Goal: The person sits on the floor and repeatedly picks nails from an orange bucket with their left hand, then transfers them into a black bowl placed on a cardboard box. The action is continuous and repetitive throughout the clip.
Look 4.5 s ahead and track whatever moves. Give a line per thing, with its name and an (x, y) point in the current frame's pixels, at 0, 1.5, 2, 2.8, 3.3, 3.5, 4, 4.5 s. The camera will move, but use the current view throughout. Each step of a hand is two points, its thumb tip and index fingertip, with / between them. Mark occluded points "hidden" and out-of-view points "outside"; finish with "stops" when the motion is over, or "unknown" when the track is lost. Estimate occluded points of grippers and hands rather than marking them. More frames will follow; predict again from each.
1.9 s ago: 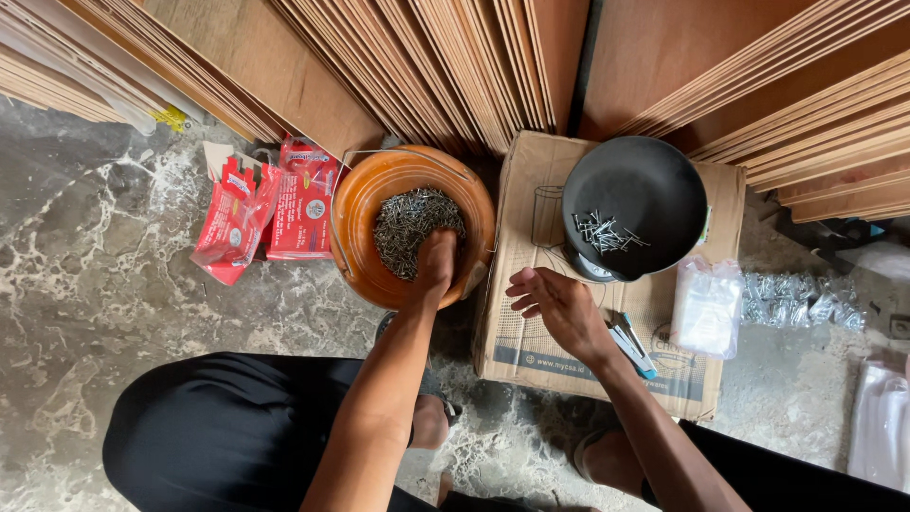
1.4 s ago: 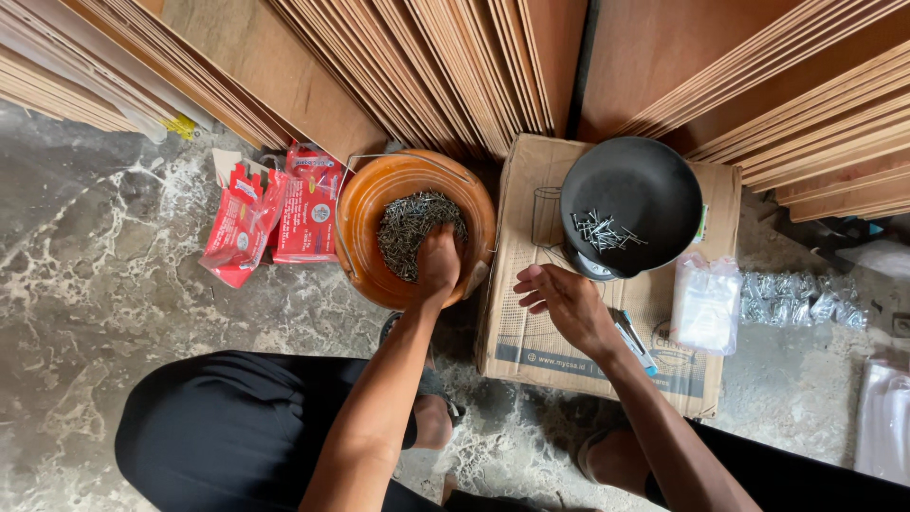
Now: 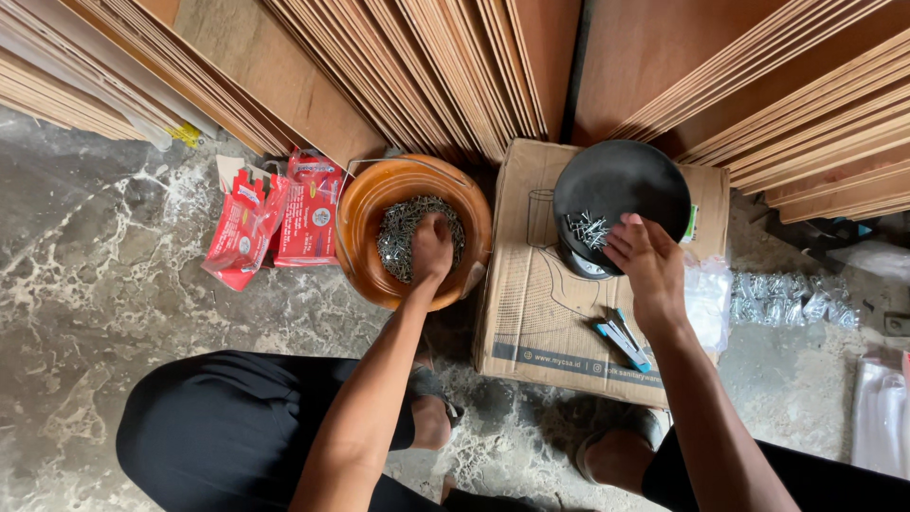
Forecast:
left hand: (445, 227)/(446, 218) (452, 260)/(457, 256) (441, 255)/(449, 251) (488, 205)/(484, 208) (577, 229)/(579, 204) (488, 198)/(488, 194) (437, 258)/(443, 252) (442, 271)/(445, 256)
right hand: (635, 216)/(624, 216) (519, 276)/(508, 274) (521, 275)/(510, 273) (548, 268)/(533, 252) (634, 220)/(607, 223) (635, 219)/(623, 217) (554, 256)/(540, 248) (508, 283)/(499, 281)

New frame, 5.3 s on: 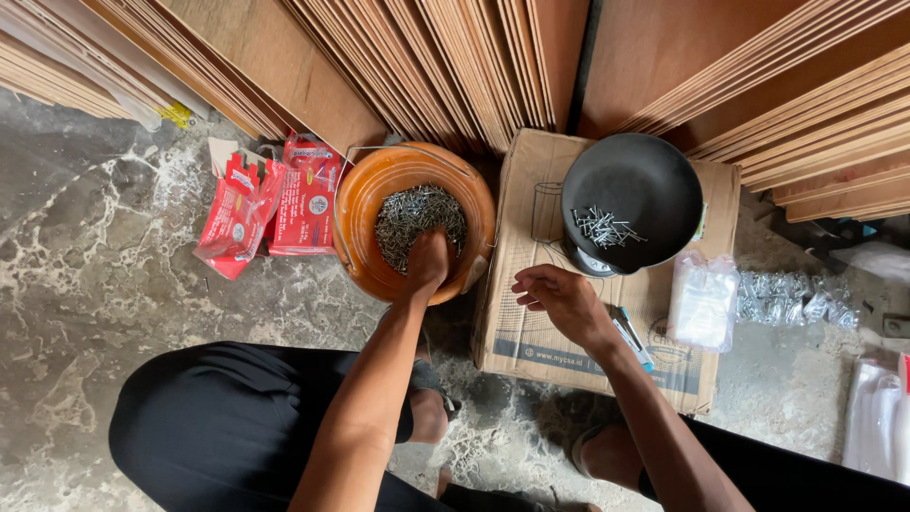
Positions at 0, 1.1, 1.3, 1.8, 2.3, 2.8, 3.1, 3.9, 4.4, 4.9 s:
small bunch of silver nails: hidden hidden hidden hidden hidden hidden hidden (541, 190) (598, 229) (625, 233)
left hand: (449, 248)/(445, 241) (594, 235)/(597, 213) (519, 198)/(522, 188) (442, 249)/(448, 236) (449, 264)/(453, 254) (445, 259)/(450, 261) (456, 254)/(453, 258) (537, 201)/(545, 181) (589, 218)/(595, 204) (441, 231)/(448, 223)
right hand: (527, 283)/(517, 280) (641, 219)/(609, 220) (647, 219)/(621, 221) (615, 231)/(602, 219) (542, 271)/(528, 259) (534, 275)/(520, 265) (538, 277)/(521, 267) (562, 256)/(554, 236) (640, 213)/(601, 218) (647, 217)/(634, 215)

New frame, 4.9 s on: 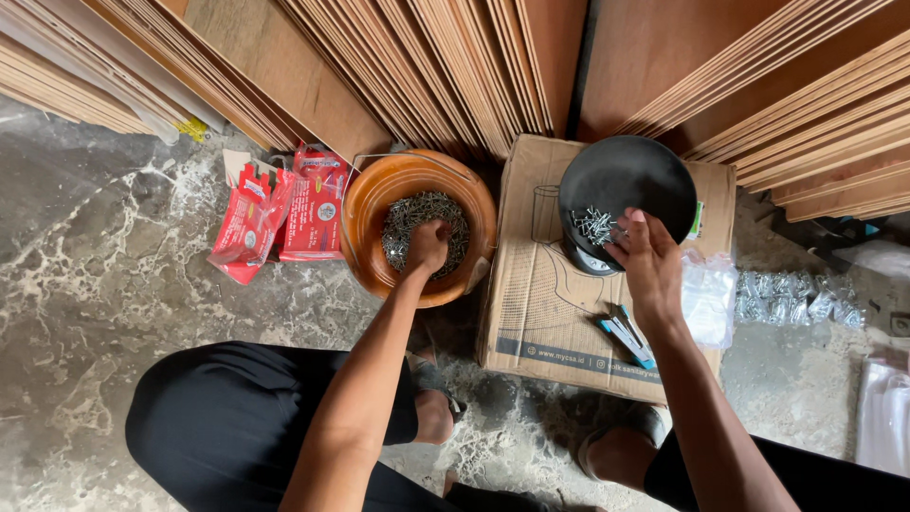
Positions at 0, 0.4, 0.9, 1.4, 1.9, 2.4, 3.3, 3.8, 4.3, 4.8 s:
small bunch of silver nails: hidden hidden hidden hidden hidden (460, 217) (600, 232) hidden hidden hidden
left hand: (445, 234)/(452, 226) (447, 257)/(459, 248) (459, 267)/(464, 262) (449, 274)/(454, 269) (450, 268)/(452, 252) (457, 222)/(459, 215) (558, 194)/(560, 186) (447, 249)/(453, 246) (451, 266)/(462, 263) (450, 263)/(459, 253)
right hand: (638, 211)/(628, 211) (588, 215)/(571, 212) (523, 258)/(510, 262) (519, 261)/(506, 267) (521, 261)/(509, 265) (544, 254)/(530, 256) (638, 207)/(603, 215) (609, 207)/(585, 217) (548, 246)/(530, 257) (533, 256)/(516, 267)

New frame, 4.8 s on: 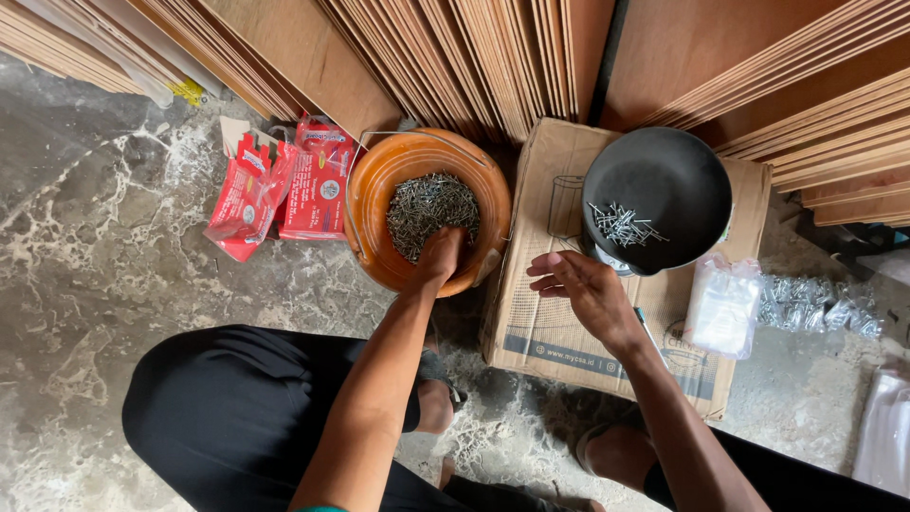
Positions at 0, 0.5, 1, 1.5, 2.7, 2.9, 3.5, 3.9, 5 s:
small bunch of silver nails: hidden hidden (582, 188) (653, 226) hidden hidden hidden hidden hidden
left hand: (458, 250)/(467, 240) (458, 230)/(463, 222) (567, 207)/(579, 205) (588, 201)/(601, 190) (448, 246)/(454, 233) (450, 251)/(454, 237) (461, 244)/(463, 252) (457, 247)/(458, 256) (458, 216)/(455, 215)
right hand: (552, 255)/(532, 264) (559, 258)/(542, 262) (607, 238)/(598, 223) (674, 216)/(648, 212) (557, 252)/(541, 249) (552, 252)/(535, 251) (546, 258)/(531, 258) (531, 271)/(516, 271) (543, 270)/(529, 270)

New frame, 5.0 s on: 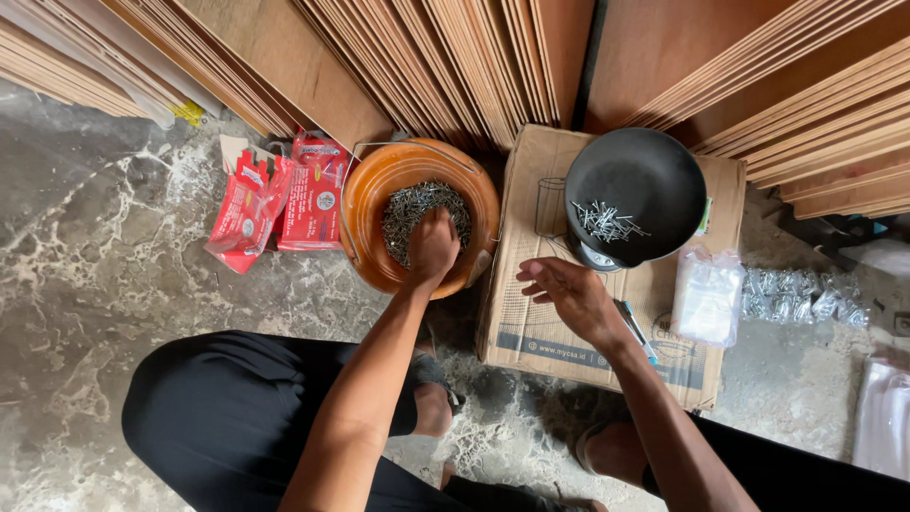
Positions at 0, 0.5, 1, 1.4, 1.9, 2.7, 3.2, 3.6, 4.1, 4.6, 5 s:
small bunch of silver nails: hidden (600, 221) (628, 223) hidden hidden hidden hidden hidden hidden hidden hidden
left hand: (451, 223)/(448, 222) (581, 223)/(582, 222) (495, 189)/(496, 186) (442, 249)/(453, 240) (453, 258)/(462, 253) (450, 258)/(452, 261) (456, 222)/(457, 221) (564, 198)/(566, 201) (600, 213)/(609, 202) (453, 231)/(458, 231) (448, 261)/(452, 255)
right hand: (530, 266)/(517, 268) (615, 212)/(597, 209) (645, 205)/(633, 203) (584, 222)/(566, 222) (541, 250)/(527, 250) (527, 256)/(513, 260) (537, 260)/(523, 261) (585, 232)/(574, 224) (651, 207)/(613, 217) (641, 203)/(619, 204) (570, 242)/(559, 232)

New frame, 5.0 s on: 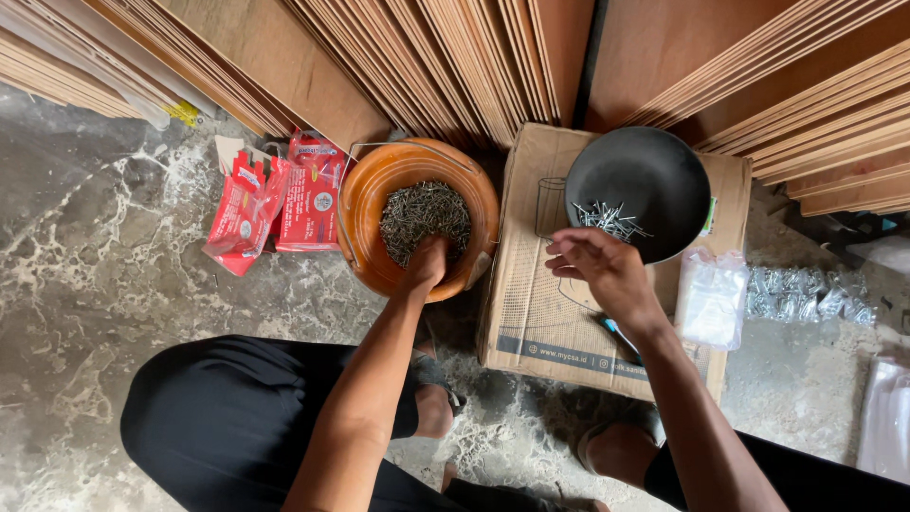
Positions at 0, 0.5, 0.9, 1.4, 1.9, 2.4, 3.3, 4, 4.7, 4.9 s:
small bunch of silver nails: hidden hidden hidden hidden (565, 193) (617, 226) hidden hidden hidden hidden
left hand: (447, 261)/(451, 255) (448, 257)/(452, 257) (445, 245)/(455, 233) (450, 225)/(452, 223) (560, 200)/(570, 174) (602, 213)/(608, 196) (445, 250)/(453, 242) (454, 259)/(463, 253) (450, 252)/(453, 253) (446, 253)/(449, 256)
right hand: (568, 245)/(557, 234) (533, 271)/(521, 263) (531, 271)/(519, 263) (537, 272)/(527, 265) (596, 234)/(587, 217) (650, 208)/(611, 214) (557, 262)/(544, 250) (539, 274)/(526, 263) stops

